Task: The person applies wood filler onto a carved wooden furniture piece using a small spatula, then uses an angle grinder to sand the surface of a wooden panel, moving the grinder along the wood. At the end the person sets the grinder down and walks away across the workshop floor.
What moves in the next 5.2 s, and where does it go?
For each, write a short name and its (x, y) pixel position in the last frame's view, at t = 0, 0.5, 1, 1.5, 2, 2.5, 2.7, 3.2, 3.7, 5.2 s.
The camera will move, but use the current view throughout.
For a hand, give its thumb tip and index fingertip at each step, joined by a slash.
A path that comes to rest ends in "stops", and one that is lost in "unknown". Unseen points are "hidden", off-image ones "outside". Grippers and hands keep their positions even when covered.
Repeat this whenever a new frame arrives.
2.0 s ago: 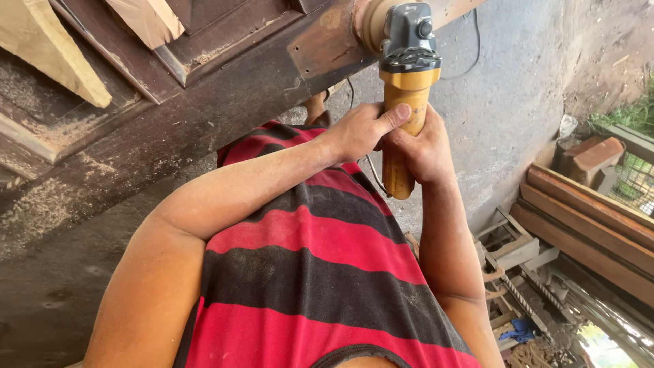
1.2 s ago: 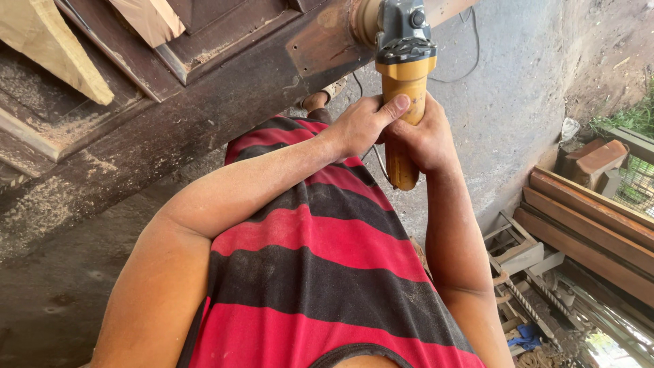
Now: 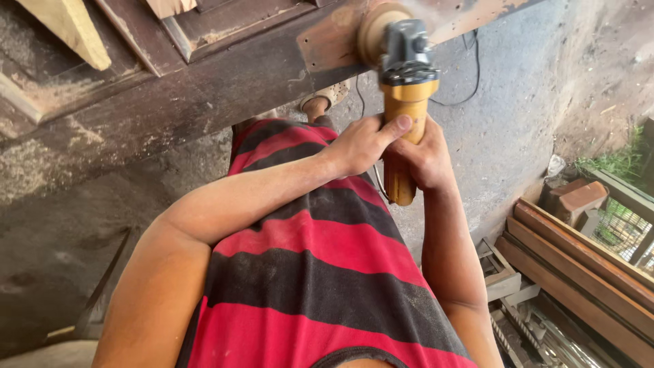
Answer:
yellow and grey angle grinder: (407, 99) (374, 105) (369, 102) (404, 96) (406, 94) (380, 95) (372, 101) (390, 92) (404, 89) (384, 93)
left hand: (404, 119)/(400, 129) (379, 122)/(376, 121) (371, 122)/(369, 123) (402, 113)/(405, 125) (404, 111)/(409, 127) (377, 117)/(381, 119) (378, 117)/(381, 115) (393, 112)/(394, 115) (406, 108)/(411, 129) (388, 112)/(388, 116)
right hand: (391, 136)/(392, 115) (363, 144)/(362, 109) (360, 141)/(360, 108) (390, 132)/(392, 109) (392, 132)/(395, 109) (371, 137)/(370, 108) (366, 139)/(363, 108) (381, 129)/(383, 96) (395, 129)/(396, 106) (376, 134)/(373, 101)

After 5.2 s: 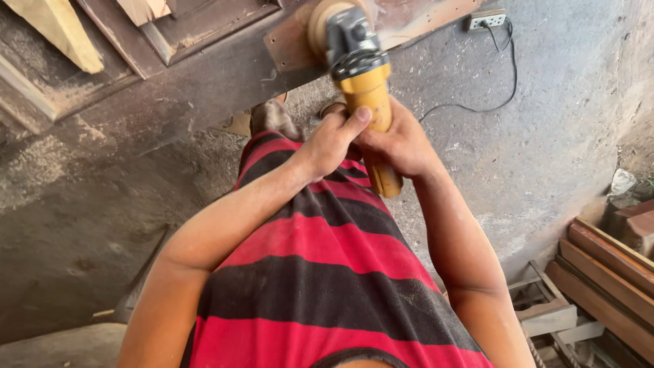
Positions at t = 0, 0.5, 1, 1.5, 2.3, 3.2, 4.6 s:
yellow and grey angle grinder: (366, 89) (390, 90) (403, 84) (392, 80) (417, 92) (378, 84) (374, 87)
left hand: (363, 107)/(376, 114) (381, 116)/(395, 130) (398, 102)/(415, 130) (389, 99)/(411, 123) (413, 122)/(414, 118) (379, 101)/(395, 106) (373, 109)/(388, 118)
right hand: (357, 131)/(357, 98) (374, 133)/(377, 106) (384, 124)/(393, 100) (379, 122)/(386, 98) (403, 139)/(406, 112) (369, 127)/(382, 100) (361, 128)/(366, 101)

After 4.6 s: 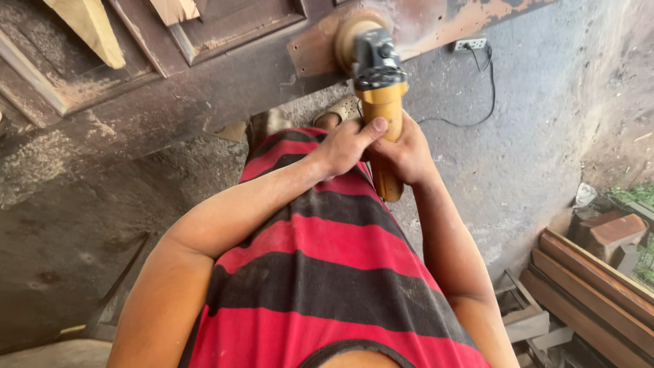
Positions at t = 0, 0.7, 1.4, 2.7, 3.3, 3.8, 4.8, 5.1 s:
yellow and grey angle grinder: (381, 100) (396, 93) (372, 109) (411, 98) (406, 94) (409, 102) (376, 110) (393, 100)
left hand: (382, 119)/(391, 129) (396, 111)/(406, 126) (375, 124)/(379, 134) (407, 117)/(412, 124) (401, 111)/(410, 113) (402, 122)/(403, 126) (376, 127)/(387, 141) (391, 118)/(400, 136)
right hand: (368, 137)/(372, 112) (383, 129)/(387, 111) (361, 143)/(362, 119) (391, 130)/(399, 109) (387, 125)/(396, 106) (389, 133)/(395, 115) (369, 145)/(372, 120) (379, 134)/(384, 114)

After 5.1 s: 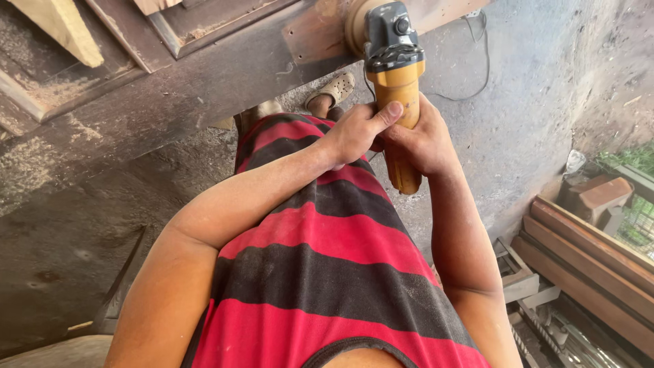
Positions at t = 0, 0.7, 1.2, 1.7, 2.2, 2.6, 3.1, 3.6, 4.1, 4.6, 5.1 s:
yellow and grey angle grinder: (395, 84) (403, 76) (401, 81) (393, 80) (367, 93) (369, 89) (411, 95) (404, 83) (402, 79) (413, 80) (413, 77)
left hand: (395, 104)/(402, 120) (403, 97)/(411, 115) (400, 103)/(402, 124) (395, 102)/(396, 111) (381, 101)/(387, 102) (372, 108)/(382, 110) (409, 118)/(408, 128) (409, 102)/(409, 105) (400, 100)/(407, 106) (409, 103)/(414, 113) (409, 99)/(411, 106)
right hand: (383, 122)/(386, 98) (387, 116)/(388, 95) (388, 119)/(388, 98) (378, 119)/(377, 98) (366, 130)/(362, 95) (364, 128)/(365, 95) (396, 138)/(397, 111) (390, 118)/(395, 95) (387, 114)/(394, 92) (391, 116)/(399, 94) (392, 114)/(398, 91)

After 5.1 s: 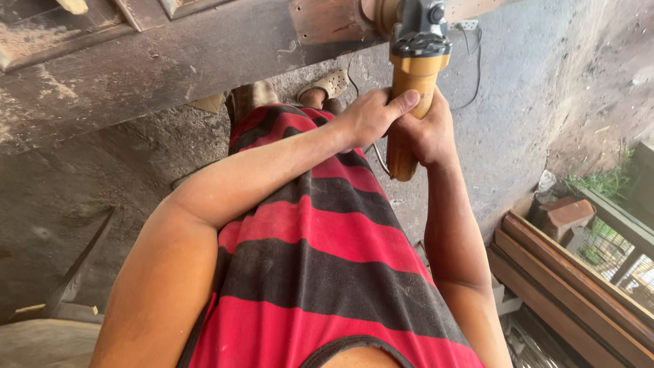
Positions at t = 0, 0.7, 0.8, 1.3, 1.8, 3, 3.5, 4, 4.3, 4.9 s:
yellow and grey angle grinder: (416, 74) (428, 88) (405, 91) (388, 78) (396, 75) (416, 69) (415, 69) (383, 78) (383, 79) (416, 71)
left hand: (411, 95)/(410, 104) (425, 115)/(420, 115) (406, 115)/(405, 120) (392, 99)/(397, 105) (403, 92)/(409, 88) (420, 87)/(424, 108) (418, 89)/(419, 99) (394, 90)/(399, 95) (395, 91)/(399, 92) (416, 92)/(422, 111)
right hand: (392, 109)/(399, 86) (409, 129)/(411, 105) (394, 133)/(394, 107) (383, 118)/(380, 89) (389, 114)/(388, 83) (403, 108)/(404, 88) (400, 107)/(400, 83) (386, 121)/(382, 87) (384, 120)/(379, 84) (406, 112)/(405, 87)

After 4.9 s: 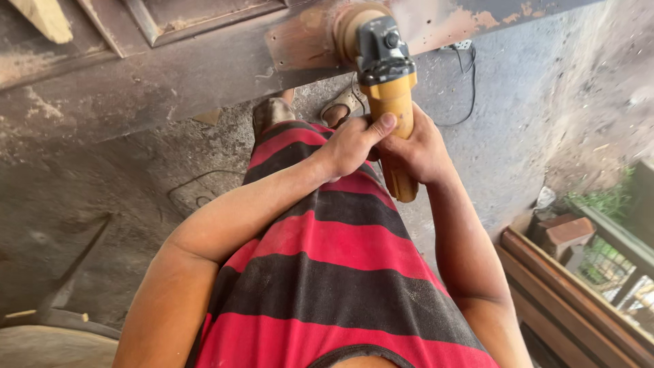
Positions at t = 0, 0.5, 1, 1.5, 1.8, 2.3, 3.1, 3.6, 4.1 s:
yellow and grey angle grinder: (389, 96) (394, 96) (390, 97) (393, 97) (384, 85) (359, 108) (366, 95) (356, 105) (344, 89)
left hand: (388, 117)/(399, 133) (393, 114)/(403, 131) (387, 117)/(400, 133) (393, 116)/(401, 138) (386, 108)/(398, 117) (362, 123)/(374, 129) (368, 115)/(378, 120) (364, 117)/(374, 113) (340, 117)/(353, 125)
right hand: (379, 136)/(381, 111) (381, 134)/(385, 111) (376, 135)/(382, 113) (377, 133)/(382, 111) (373, 125)/(378, 102) (357, 144)/(357, 115) (362, 137)/(358, 103) (356, 142)/(352, 107) (345, 139)/(347, 112)

